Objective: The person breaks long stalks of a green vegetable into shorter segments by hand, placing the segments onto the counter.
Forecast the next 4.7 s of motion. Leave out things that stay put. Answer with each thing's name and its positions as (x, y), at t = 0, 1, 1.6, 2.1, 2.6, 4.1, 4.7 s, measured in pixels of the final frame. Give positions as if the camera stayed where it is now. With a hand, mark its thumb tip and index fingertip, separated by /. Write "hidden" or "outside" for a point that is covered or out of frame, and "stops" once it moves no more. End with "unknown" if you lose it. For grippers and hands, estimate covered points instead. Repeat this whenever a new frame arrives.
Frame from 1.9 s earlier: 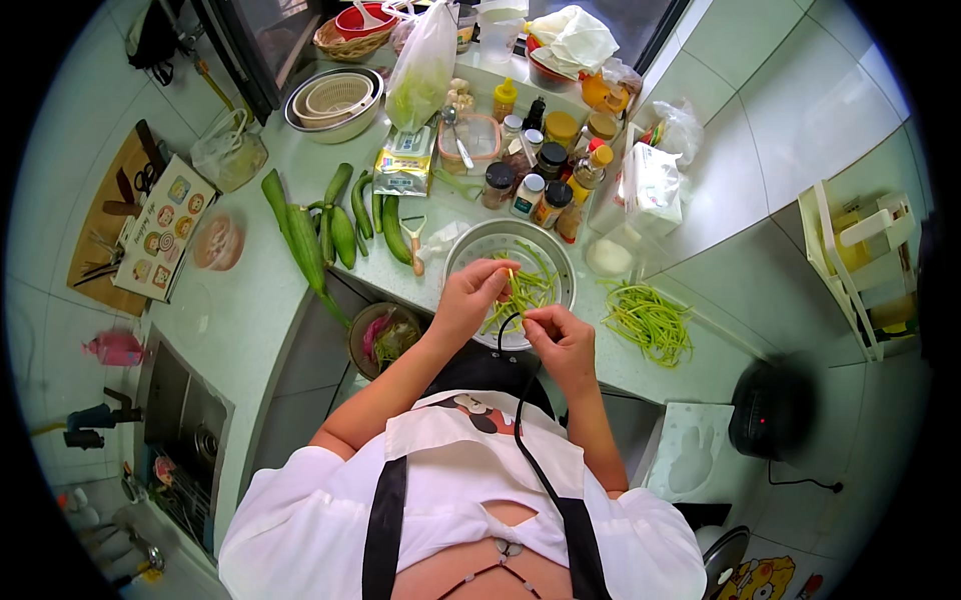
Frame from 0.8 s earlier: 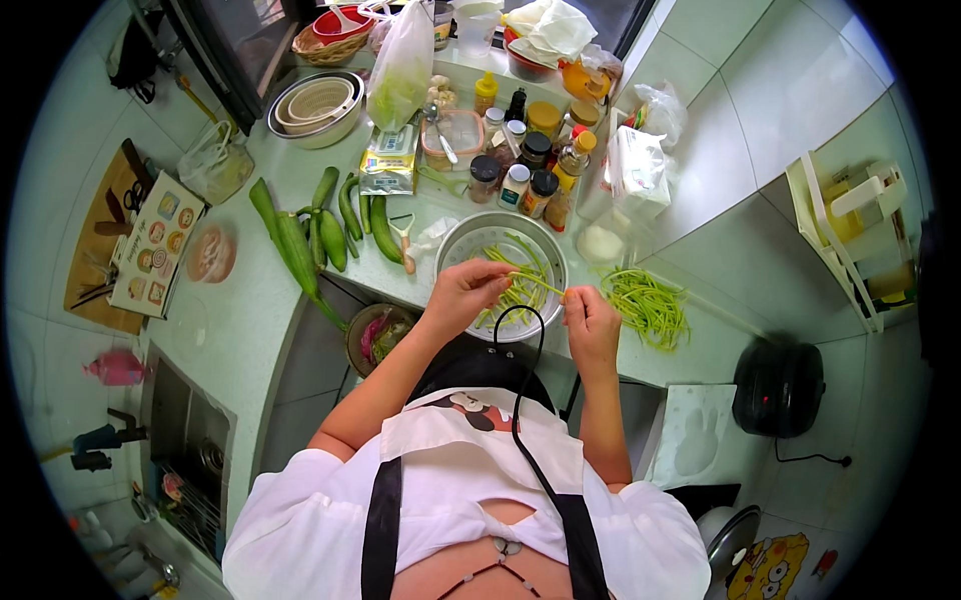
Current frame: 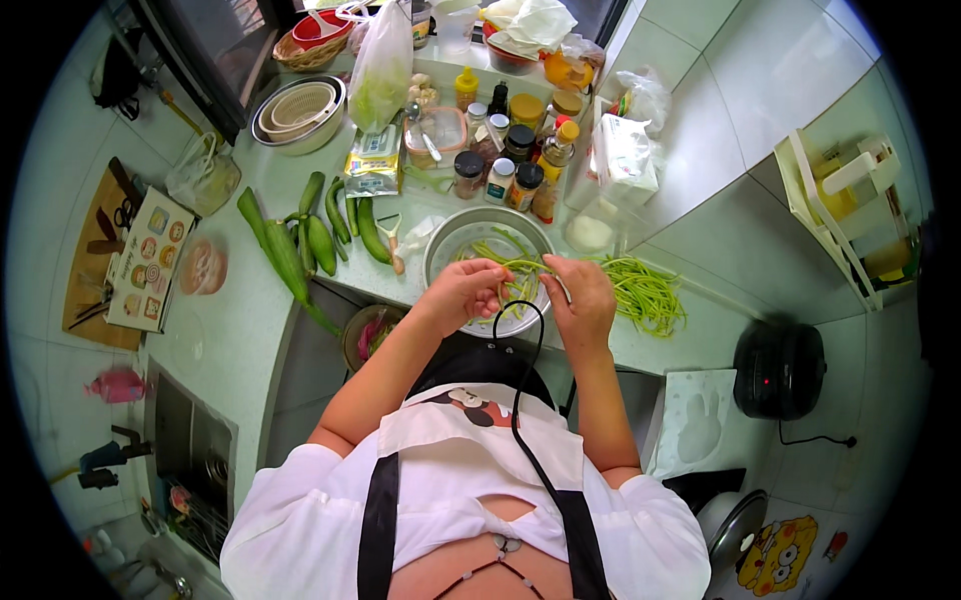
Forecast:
thin green vegetable stalk: (532, 265) (540, 290) (550, 275) (535, 276) (531, 287) (501, 299) (498, 299)
left hand: (497, 266)/(507, 277) (479, 267)/(471, 264) (370, 325)/(368, 322) (460, 306)/(458, 293) (507, 310)/(506, 302) (485, 285)/(487, 284) (479, 288)/(484, 284)
right hand: (544, 278)/(550, 263) (548, 283)/(545, 291) (564, 262)/(553, 261) (541, 273)/(535, 267) (535, 285)/(533, 278) (512, 307)/(517, 305) (507, 307)/(513, 304)

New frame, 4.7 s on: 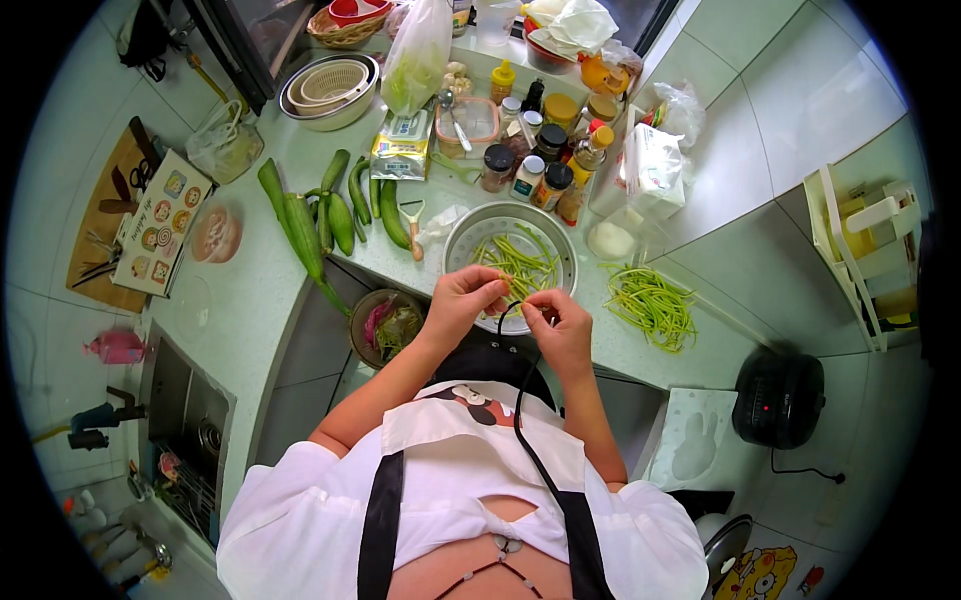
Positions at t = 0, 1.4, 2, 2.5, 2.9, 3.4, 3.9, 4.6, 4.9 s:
thin green vegetable stalk: (518, 297) (536, 270) hidden hidden hidden hidden hidden hidden hidden
thin green vegetable stalk: hidden hidden hidden hidden (625, 280) (572, 288) (519, 306) (525, 298) (529, 297)
left hand: (501, 284)/(506, 280) (372, 316)/(359, 321) (391, 300)/(383, 303) (409, 309)/(403, 310) (451, 282)/(451, 271) (498, 300)/(513, 288) (488, 265)/(491, 257) (514, 276)/(517, 249) (517, 277)/(520, 256)
right hand: (527, 306)/(532, 303) (555, 282)/(557, 273) (639, 284)/(635, 276) (642, 271)/(641, 267) (618, 285)/(624, 279) (554, 301)/(557, 294) (521, 310)/(530, 306) (527, 309)/(533, 303) (532, 306)/(537, 303)

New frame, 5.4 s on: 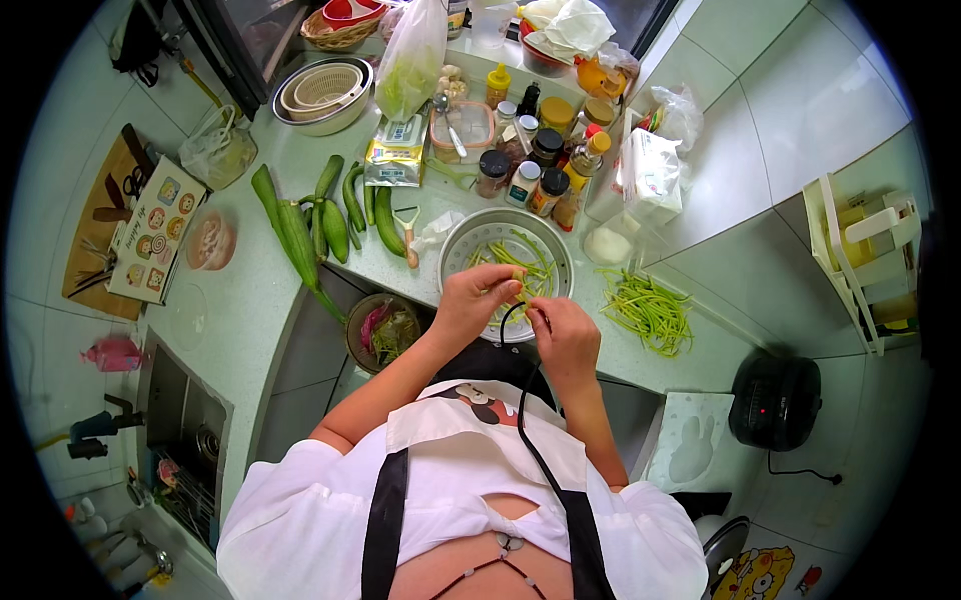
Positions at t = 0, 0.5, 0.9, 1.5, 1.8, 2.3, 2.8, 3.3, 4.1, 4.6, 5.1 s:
thin green vegetable stalk: (529, 307) (598, 286) (592, 292) (555, 297) (547, 305) (525, 306) (521, 313) (531, 315) (530, 305) (525, 283) hidden
left hand: (513, 285)/(519, 274) (457, 302)/(459, 291) (379, 323)/(372, 316) (497, 310)/(504, 296) (500, 307)/(500, 299) (490, 271)/(499, 268) (504, 283)/(506, 274) (501, 289)/(507, 286) (495, 322)/(492, 319) (386, 318)/(385, 314) (363, 320)/(357, 319)
right hand: (530, 313)/(536, 307) (606, 283)/(598, 275) (611, 286)/(601, 273) (566, 292)/(554, 285) (561, 298)/(556, 291) (527, 319)/(532, 313) (525, 328)/(526, 324) (533, 321)/(535, 315) (528, 299)/(527, 294) (529, 285)/(534, 271) (592, 313)/(593, 305)

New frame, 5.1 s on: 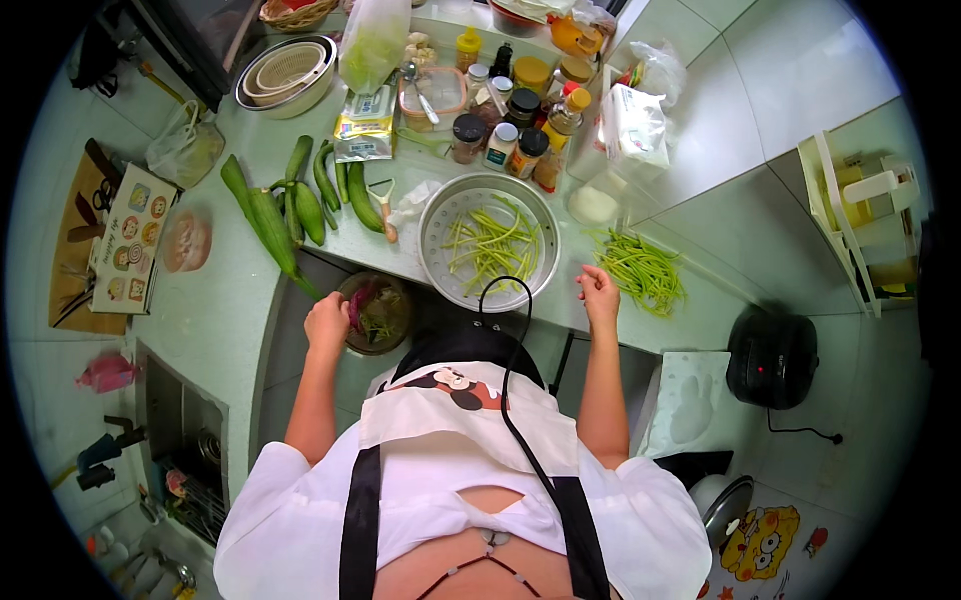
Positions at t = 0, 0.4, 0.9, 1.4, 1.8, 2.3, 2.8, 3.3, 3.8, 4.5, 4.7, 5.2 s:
thin green vegetable stalk: hidden hidden hidden (551, 247) (544, 268) (535, 277) (518, 278) (525, 282) (542, 277) (575, 248) (573, 246) (555, 256)
left hand: (346, 302)/(340, 301) (363, 303)/(357, 300) (395, 300)/(391, 292) (467, 278)/(463, 261) (505, 282)/(505, 271) (472, 254)/(476, 243) (489, 266)/(486, 235) (498, 270)/(497, 261) (508, 283)/(491, 282) (367, 320)/(355, 323) (365, 317)/(352, 320) (506, 288)/(497, 276)
right hand: (581, 274)/(581, 266) (620, 259)/(621, 251) (620, 238)/(620, 235) (552, 253)/(556, 247) (526, 279)/(532, 266) (532, 280)/(537, 274) (524, 283)/(530, 273) (529, 287)/(535, 279) (541, 273)/(545, 266) (577, 249)/(567, 242) (572, 249)/(565, 240) (555, 258)/(549, 246)

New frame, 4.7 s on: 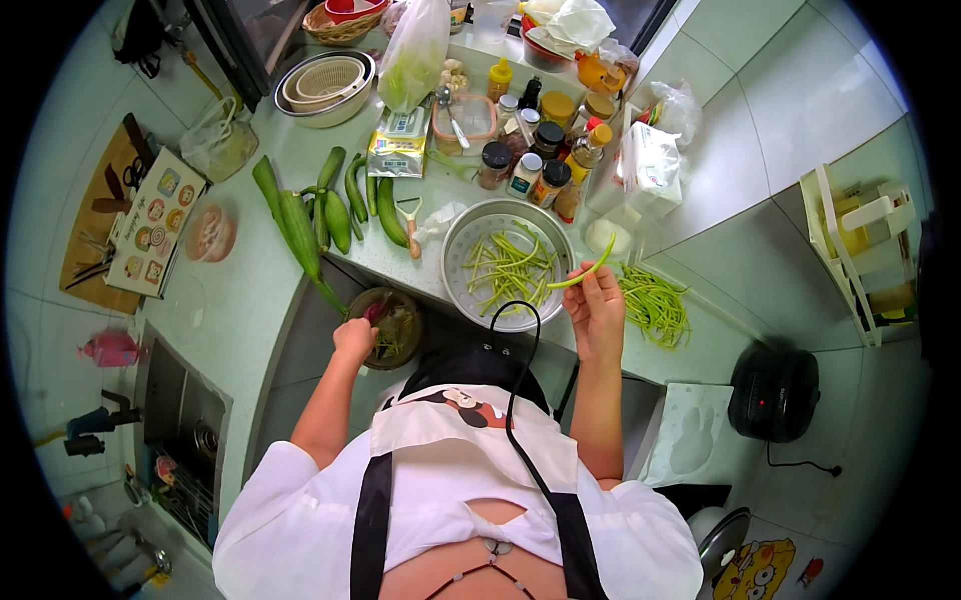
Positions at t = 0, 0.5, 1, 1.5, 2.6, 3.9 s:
thin green vegetable stalk: (590, 271) (573, 279) (532, 275) hidden hidden hidden
thin green vegetable stalk: hidden hidden hidden hidden (632, 278) (587, 269)
left hand: (380, 329)/(367, 330) (526, 306)/(517, 295) (495, 277)/(490, 275) (468, 297)/(461, 296) (500, 288)/(501, 268) (509, 282)/(508, 277)
right hand: (590, 274)/(583, 266) (573, 282)/(568, 271) (544, 275)/(541, 269) (630, 271)/(632, 270) (679, 282)/(673, 274) (631, 286)/(626, 271)

